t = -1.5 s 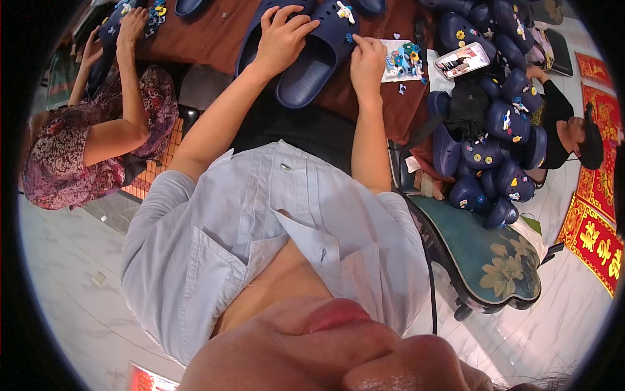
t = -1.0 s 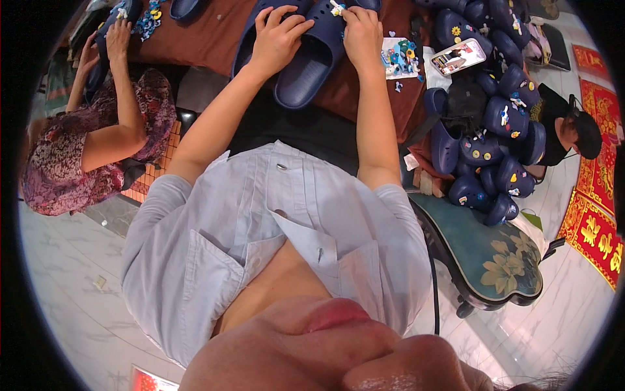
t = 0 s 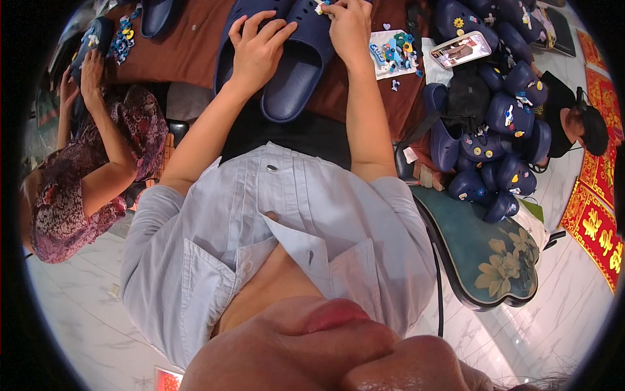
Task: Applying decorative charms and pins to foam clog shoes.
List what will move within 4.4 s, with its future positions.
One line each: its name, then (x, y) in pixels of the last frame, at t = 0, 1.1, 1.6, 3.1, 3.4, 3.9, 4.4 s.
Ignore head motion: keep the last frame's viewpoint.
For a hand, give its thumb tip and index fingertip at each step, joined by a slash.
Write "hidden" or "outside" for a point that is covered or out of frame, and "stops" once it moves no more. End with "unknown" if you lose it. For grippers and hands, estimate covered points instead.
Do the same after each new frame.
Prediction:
small pale blue charm: (395, 85) (395, 85) (395, 85) (401, 83) (408, 85) (409, 83) (413, 82)
right hand: (334, 12)/(329, 9) (367, 55)/(364, 43) (415, 100)/(416, 92) (406, 82)/(407, 80) (414, 84)/(413, 82) stops

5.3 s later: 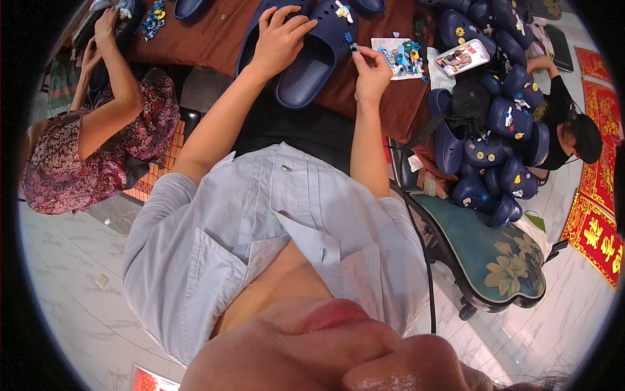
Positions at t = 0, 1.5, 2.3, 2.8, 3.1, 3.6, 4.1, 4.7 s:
small pale blue charm: (353, 47) (339, 44) hidden hidden (341, 47) stops
small blue and pink charm: (425, 79) (425, 79) (425, 79) (425, 79) (425, 79) (424, 78) (422, 79) (369, 30)
right hand: (356, 54)/(360, 50) (345, 65)/(341, 51) (334, 58)/(332, 41) (342, 62)/(340, 45) (355, 70)/(355, 54) (421, 86)/(428, 77) (424, 83)/(425, 80) (371, 37)/(374, 33)

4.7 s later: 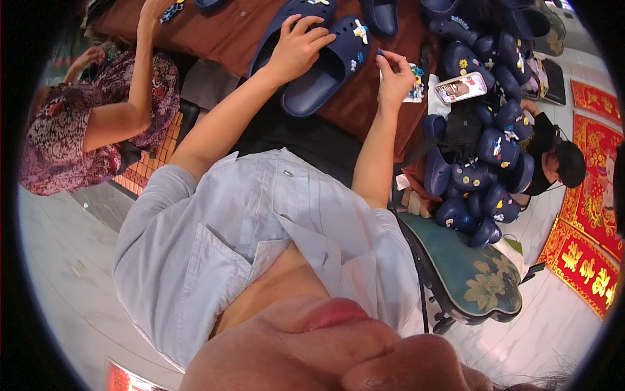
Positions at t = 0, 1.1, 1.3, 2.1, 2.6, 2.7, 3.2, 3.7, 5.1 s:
small blue and pink charm: (380, 52) (335, 34) stops
small light blue round charm: hidden hidden hidden hidden (415, 92) (417, 91) (417, 85) (430, 93) (322, 49)
left hand: (314, 48)/(335, 37) (317, 52)/(335, 40) (316, 51)/(334, 40) (313, 47)/(332, 36) (313, 46)/(333, 35) (314, 48)/(334, 36) (276, 55)/(289, 44) (268, 59)/(280, 48) (313, 58)/(315, 44)
right hand: (380, 58)/(384, 54) (348, 40)/(339, 35) (347, 41)/(339, 37) (416, 103)/(418, 95) (415, 96)/(418, 90) (417, 95)/(421, 91) (415, 89)/(421, 83) (428, 94)/(433, 90) (331, 51)/(338, 48)

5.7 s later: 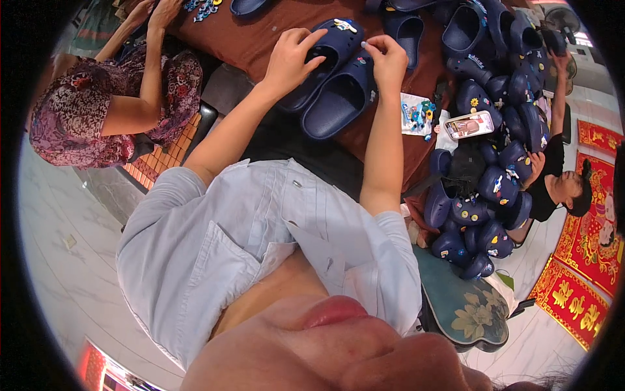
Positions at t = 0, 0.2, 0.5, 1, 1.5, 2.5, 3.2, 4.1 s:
small light blue round charm: (363, 45) (349, 44) (348, 44) (344, 43) (338, 41) (345, 41) stops
left hand: (319, 57)/(324, 32) (308, 52)/(321, 33) (304, 54)/(321, 36) (300, 51)/(320, 35) (296, 48)/(316, 32) (296, 48)/(316, 30) stops
right hand: (367, 45)/(371, 44) (353, 45)/(355, 41) (352, 45)/(356, 41) (346, 47)/(359, 43) (340, 46)/(354, 38) (416, 126)/(420, 123) (431, 126)/(446, 130) (431, 126)/(447, 128)

